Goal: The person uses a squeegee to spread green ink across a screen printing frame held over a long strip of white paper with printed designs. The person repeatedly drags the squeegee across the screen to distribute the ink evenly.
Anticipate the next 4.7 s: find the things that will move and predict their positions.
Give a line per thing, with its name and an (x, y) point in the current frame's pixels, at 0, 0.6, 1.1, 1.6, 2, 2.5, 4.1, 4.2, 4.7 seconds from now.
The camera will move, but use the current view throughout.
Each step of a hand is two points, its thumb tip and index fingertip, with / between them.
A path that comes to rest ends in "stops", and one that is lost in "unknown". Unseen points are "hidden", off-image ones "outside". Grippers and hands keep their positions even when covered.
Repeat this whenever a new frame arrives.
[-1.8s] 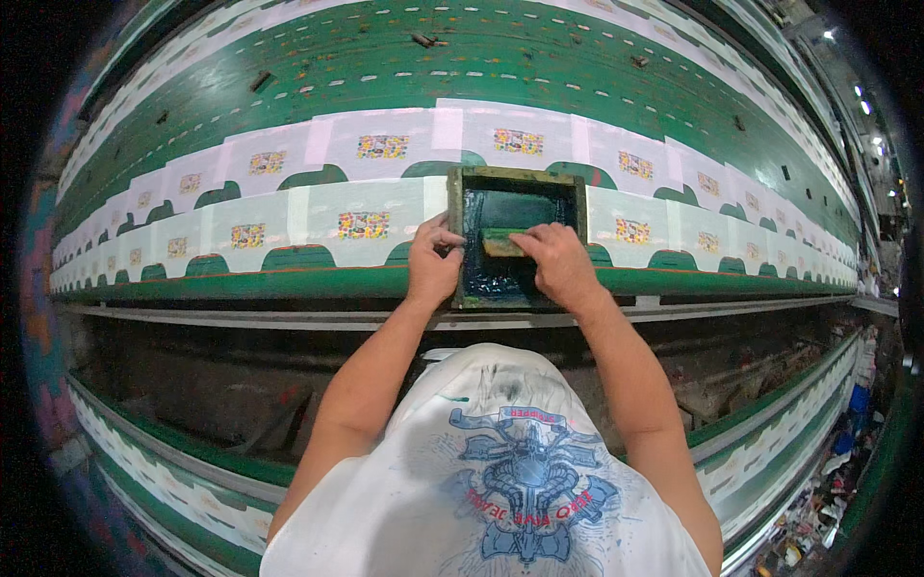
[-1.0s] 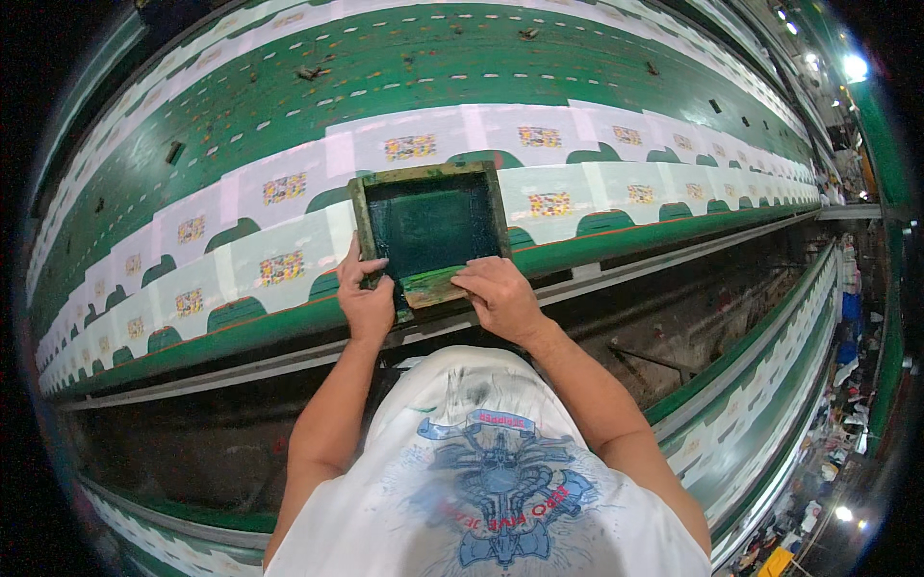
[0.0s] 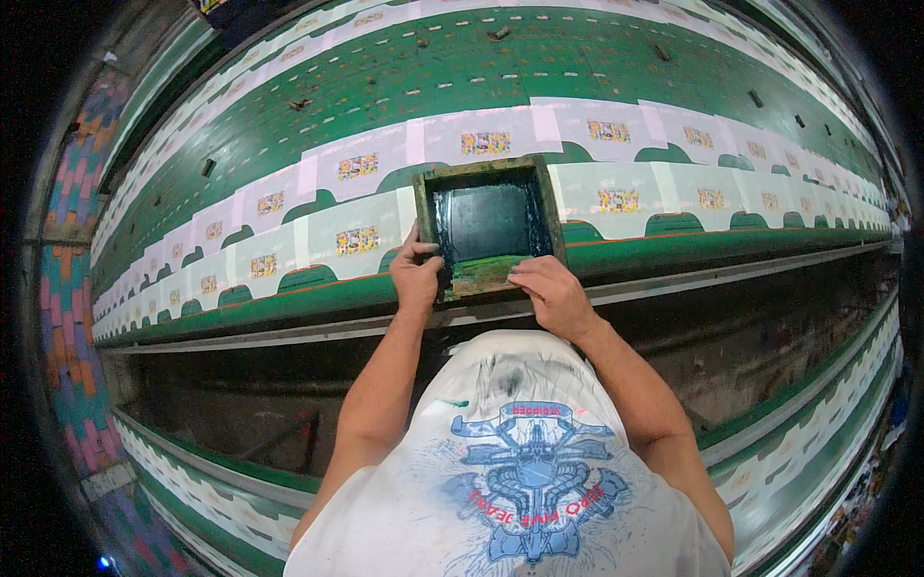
wooden screen printing frame: (488, 228) (488, 227) (497, 228) (496, 232) (492, 231) (557, 208) (615, 221) stops
ink-stained wooden squeegee: (488, 274) (482, 271) (483, 188) (488, 245) (489, 277) (562, 257) (625, 229) (622, 218) (616, 212)
left hand: (437, 260)/(436, 251) (436, 257)/(433, 251) (446, 260)/(445, 252) (451, 263)/(450, 256) (448, 260)/(448, 253) (503, 243)/(504, 237) (568, 248)/(566, 244) stops
right hand: (532, 289)/(515, 278) (512, 280)/(496, 268) (512, 192)/(490, 181) (518, 255)/(493, 237) (519, 291)/(495, 271) (596, 269)/(590, 251) (654, 230)/(636, 221) (652, 218)/(634, 210) (643, 221)/(622, 205)

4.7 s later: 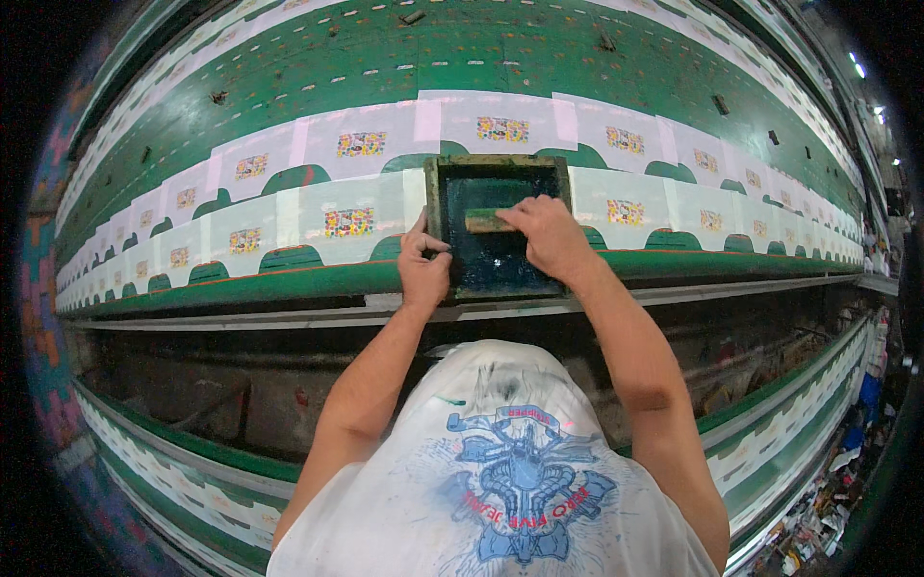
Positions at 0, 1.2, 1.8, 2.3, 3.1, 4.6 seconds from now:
wooden screen printing frame: (501, 228) (524, 217) (618, 222) (619, 223) (606, 218) (673, 218)
ink-stained wooden squeegee: (495, 221) (532, 277) (621, 271) (632, 271) (612, 213) (675, 264)
left hand: (445, 256)/(444, 251) (468, 247)/(468, 244) (562, 241)/(561, 239) (558, 242)/(556, 240) (557, 230)/(553, 217) (629, 239)/(633, 228)
right hand: (528, 232)/(503, 213) (586, 282)/(586, 265) (669, 285)/(668, 267) (646, 299)/(642, 279) (633, 218)/(618, 208) (697, 279)/(693, 265)

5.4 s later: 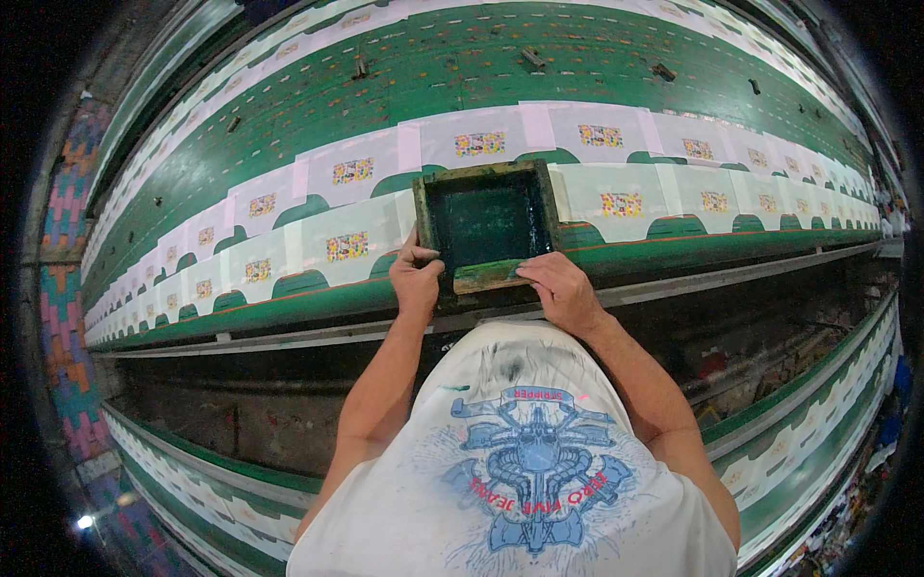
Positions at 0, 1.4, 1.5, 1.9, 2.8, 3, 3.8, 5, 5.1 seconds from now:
wooden screen printing frame: (487, 231) (498, 232) (497, 234) (493, 236) (601, 211) (615, 213) (606, 215) (625, 215) (624, 214)
ink-stained wooden squeegee: (489, 276) (484, 197) (485, 212) (489, 280) (615, 259) (630, 259) (623, 257) (632, 259) (631, 259)
left hand: (438, 263)/(432, 258) (450, 265)/(448, 261) (450, 266)/(448, 262) (447, 264)/(447, 260) (551, 242)/(548, 222) (563, 244)/(557, 217) (561, 237)/(560, 232) (579, 234)/(576, 217) (580, 238)/(577, 218)
right hand: (534, 283)/(522, 272) (513, 202)/(489, 190) (515, 219)/(489, 204) (520, 289)/(495, 271) (645, 273)/(637, 259) (659, 272)/(652, 259) (645, 267)/(636, 257) (656, 270)/(638, 252) (656, 271)/(640, 253)

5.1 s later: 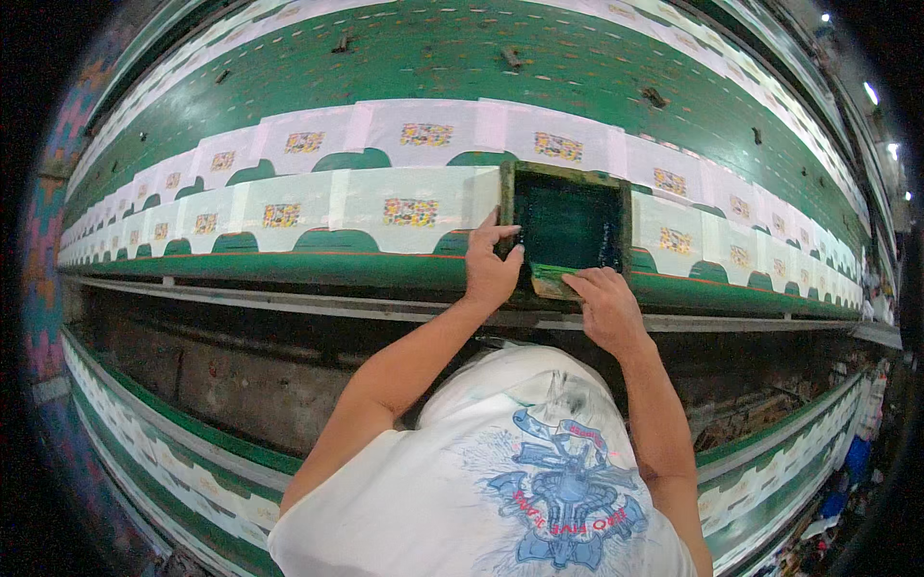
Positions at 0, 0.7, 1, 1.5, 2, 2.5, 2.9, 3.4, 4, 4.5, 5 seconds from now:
wooden screen printing frame: (566, 234) (647, 237) (669, 250) (670, 252) (651, 249) (663, 254) (666, 255) (672, 252) (723, 258) (732, 265) (721, 264)
ink-stained wooden squeegee: (562, 283) (648, 288) (675, 294) (681, 293) (671, 293) (676, 221) (673, 248) (672, 291) (725, 298) (742, 299) (743, 296)
left hand: (514, 250)/(516, 228) (590, 256)/(597, 239) (614, 264)/(617, 251) (612, 265)/(614, 256) (611, 264)/(613, 258) (618, 257)/(620, 241) (622, 257)/(625, 244) (622, 265)/(625, 244) (681, 271)/(687, 261) (691, 275)/(693, 264) (694, 275)/(696, 271)
right hand: (587, 301)/(572, 278) (668, 307)/(664, 291) (695, 313)/(691, 302) (700, 312)/(699, 302) (687, 309)/(681, 294) (697, 233)/(683, 219) (694, 261)/(680, 244) (690, 306)/(680, 289) (739, 313)/(739, 302) (755, 313)/(755, 305) (752, 308)/(751, 297)

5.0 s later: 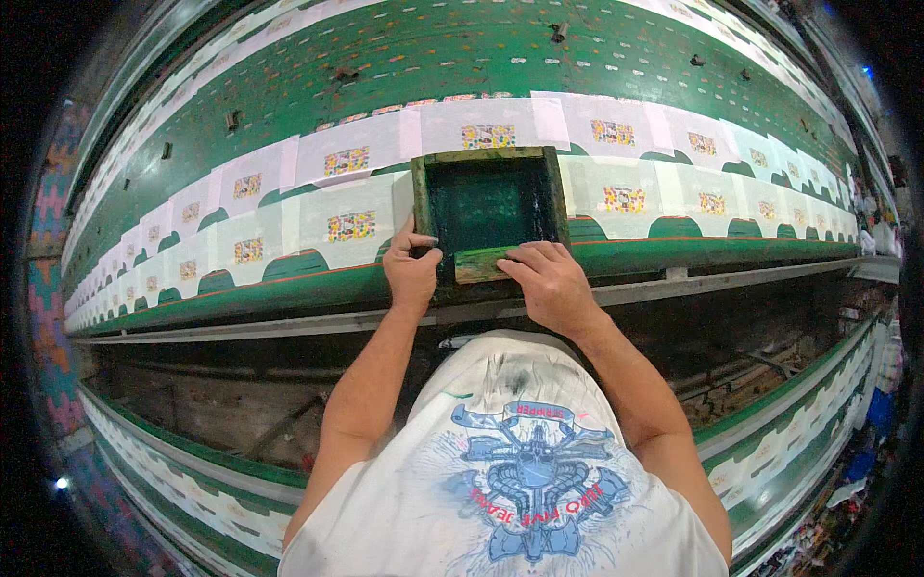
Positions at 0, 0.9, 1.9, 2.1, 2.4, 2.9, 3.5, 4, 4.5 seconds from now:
wooden screen printing frame: (489, 222) (498, 224) (513, 207) (559, 202) (616, 211) stops
ink-stained wooden squeegee: (489, 264) (486, 180) (515, 258) (564, 256) (628, 257) (634, 251) (629, 231) (618, 187) (629, 254)
left hand: (435, 249)/(434, 244) (444, 254)/(443, 248) (454, 247)/(456, 231) (499, 241)/(502, 227) (559, 238)/(558, 225) (556, 238)/(554, 230) (565, 239)/(563, 232) (571, 241)/(571, 239) (571, 242)/(571, 239)
right hand: (525, 277)/(506, 262) (522, 183)/(495, 171) (555, 272)/(543, 257) (604, 270)/(595, 256) (659, 272)/(652, 258) (666, 266)/(659, 251) (660, 228)/(640, 219) (648, 197)/(627, 182) (654, 267)/(638, 250)

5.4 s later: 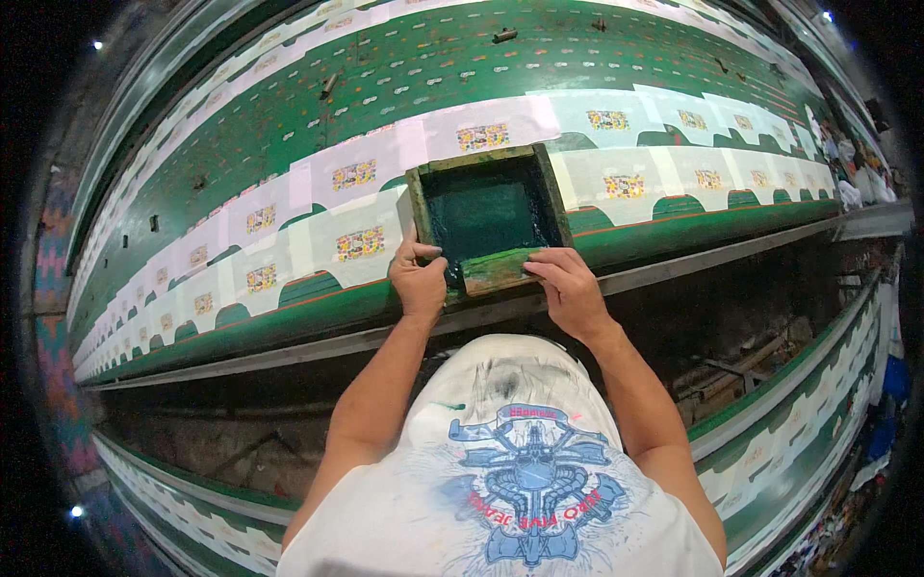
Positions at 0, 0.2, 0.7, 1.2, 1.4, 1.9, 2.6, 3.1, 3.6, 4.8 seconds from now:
wooden screen printing frame: (488, 222) (497, 223) (498, 215) (501, 215) (508, 214) (508, 213) (503, 210) (607, 191) (624, 194) (617, 203)
ink-stained wooden squeegee: (500, 270) (509, 268) (506, 259) (511, 255) (501, 213) (503, 222) (513, 260) (625, 235) (645, 231) (637, 213)
left hand: (438, 256)/(433, 252) (445, 254)/(439, 250) (442, 254)/(433, 249) (445, 242)/(444, 235) (451, 240)/(452, 232) (456, 242)/(457, 237) (450, 250)/(450, 233) (554, 223)/(555, 211) (568, 227)/(565, 214) (568, 224)/(568, 212)
right hand: (544, 278)/(528, 264) (557, 272)/(543, 261) (557, 267)/(539, 255) (548, 251)/(527, 244) (541, 204)/(518, 202) (544, 226)/(513, 213) (545, 270)/(535, 255) (654, 247)/(649, 233) (674, 241)/(670, 229) (661, 208)/(649, 204)

